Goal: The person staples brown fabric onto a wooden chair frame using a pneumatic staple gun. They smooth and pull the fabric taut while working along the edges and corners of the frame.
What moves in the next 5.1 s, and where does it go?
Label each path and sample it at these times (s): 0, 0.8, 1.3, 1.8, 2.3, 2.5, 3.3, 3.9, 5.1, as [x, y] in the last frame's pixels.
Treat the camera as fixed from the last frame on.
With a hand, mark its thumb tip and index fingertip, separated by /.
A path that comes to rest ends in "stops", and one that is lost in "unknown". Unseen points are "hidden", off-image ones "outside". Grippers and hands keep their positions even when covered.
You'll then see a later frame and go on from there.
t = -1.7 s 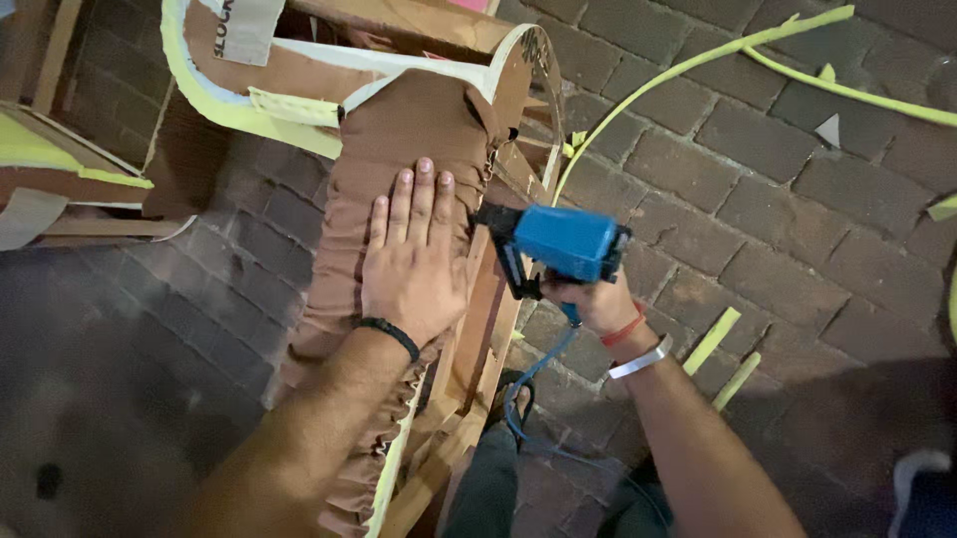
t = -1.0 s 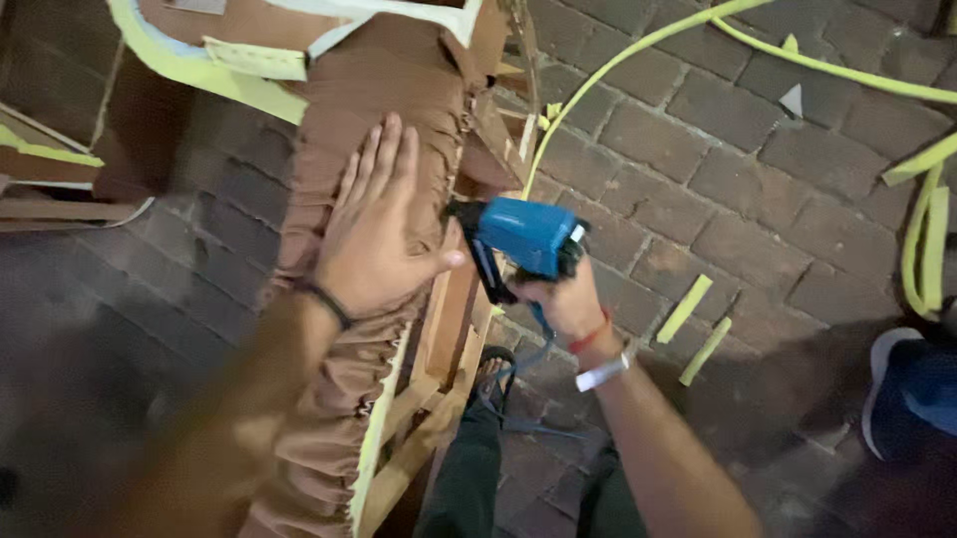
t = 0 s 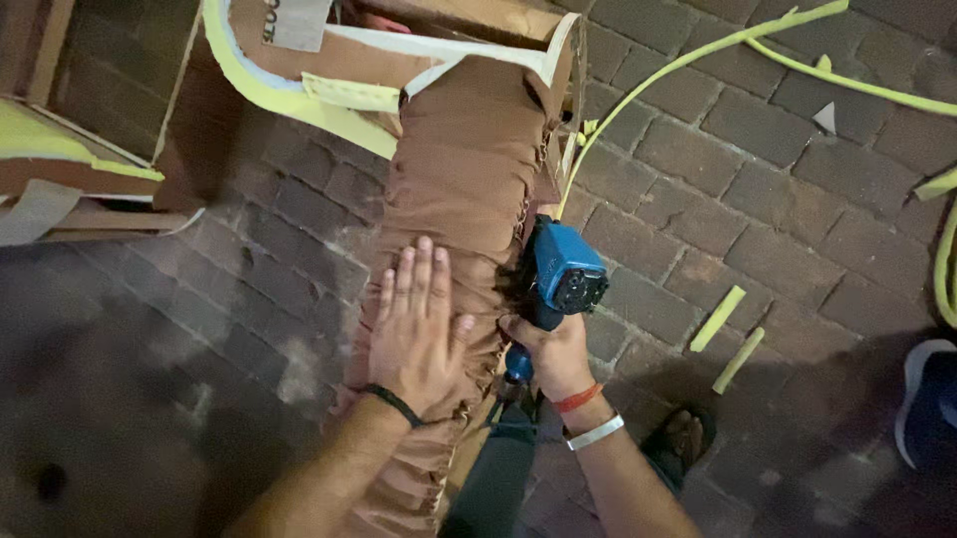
blue pneumatic staple gun: [562, 271] [581, 273] [580, 267] [567, 300] [569, 321] [542, 352] [552, 337] [540, 347] [530, 387]
left hand: [468, 313]/[436, 248] [494, 300]/[476, 226] [489, 301]/[477, 216] [487, 312]/[476, 220] [473, 347]/[422, 250] [332, 360]/[332, 337] [453, 382]/[422, 318] [470, 377]/[457, 310] [460, 398]/[450, 312]
right hand: [504, 318]/[514, 285] [564, 298]/[565, 274] [560, 311]/[561, 266] [554, 342]/[553, 295] [554, 364]/[558, 333] [499, 392]/[508, 378] [490, 379]/[505, 352] [515, 372]/[529, 342] [523, 422]/[528, 372]

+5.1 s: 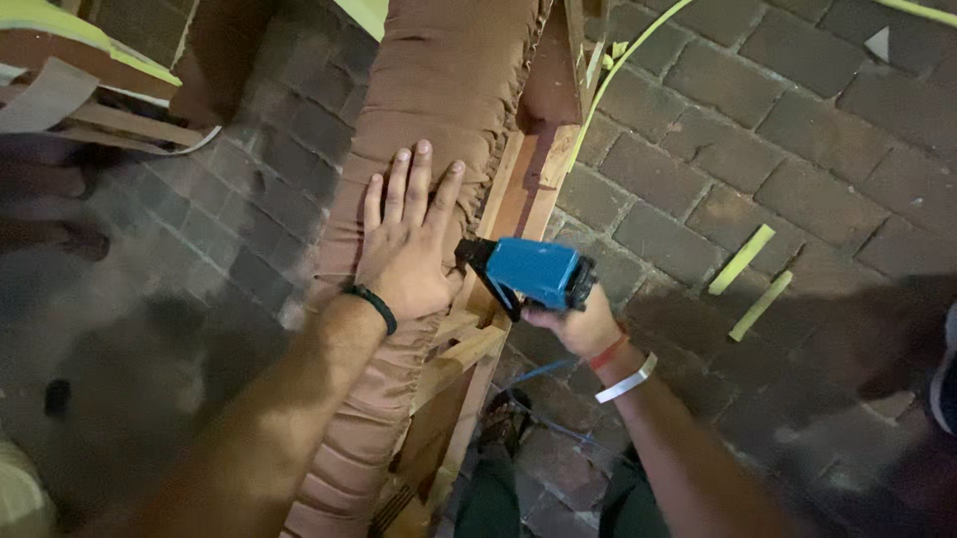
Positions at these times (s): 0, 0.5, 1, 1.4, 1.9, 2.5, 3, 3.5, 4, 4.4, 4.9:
blue pneumatic staple gun: [532, 273] [549, 298] [528, 303] [517, 253] [536, 287] [518, 300] [508, 329] [499, 362] [489, 383] [475, 410] [545, 298]
left hand: [457, 271]/[452, 161] [349, 275]/[332, 204] [379, 300]/[354, 244] [433, 308]/[410, 241] [444, 302]/[426, 233] [439, 308]/[422, 232] [428, 326]/[421, 232] [420, 335]/[405, 265] [403, 333]/[405, 265] [401, 334]/[406, 267] [416, 349]/[408, 276]
right hand: [522, 309]/[532, 258] [512, 334]/[522, 315] [447, 335]/[467, 311] [451, 296]/[466, 271] [508, 329]/[521, 290] [516, 340]/[525, 299] [502, 368]/[505, 323] [490, 396]/[495, 363] [487, 421]/[490, 399] [487, 434]/[491, 410] [523, 341]/[534, 290]

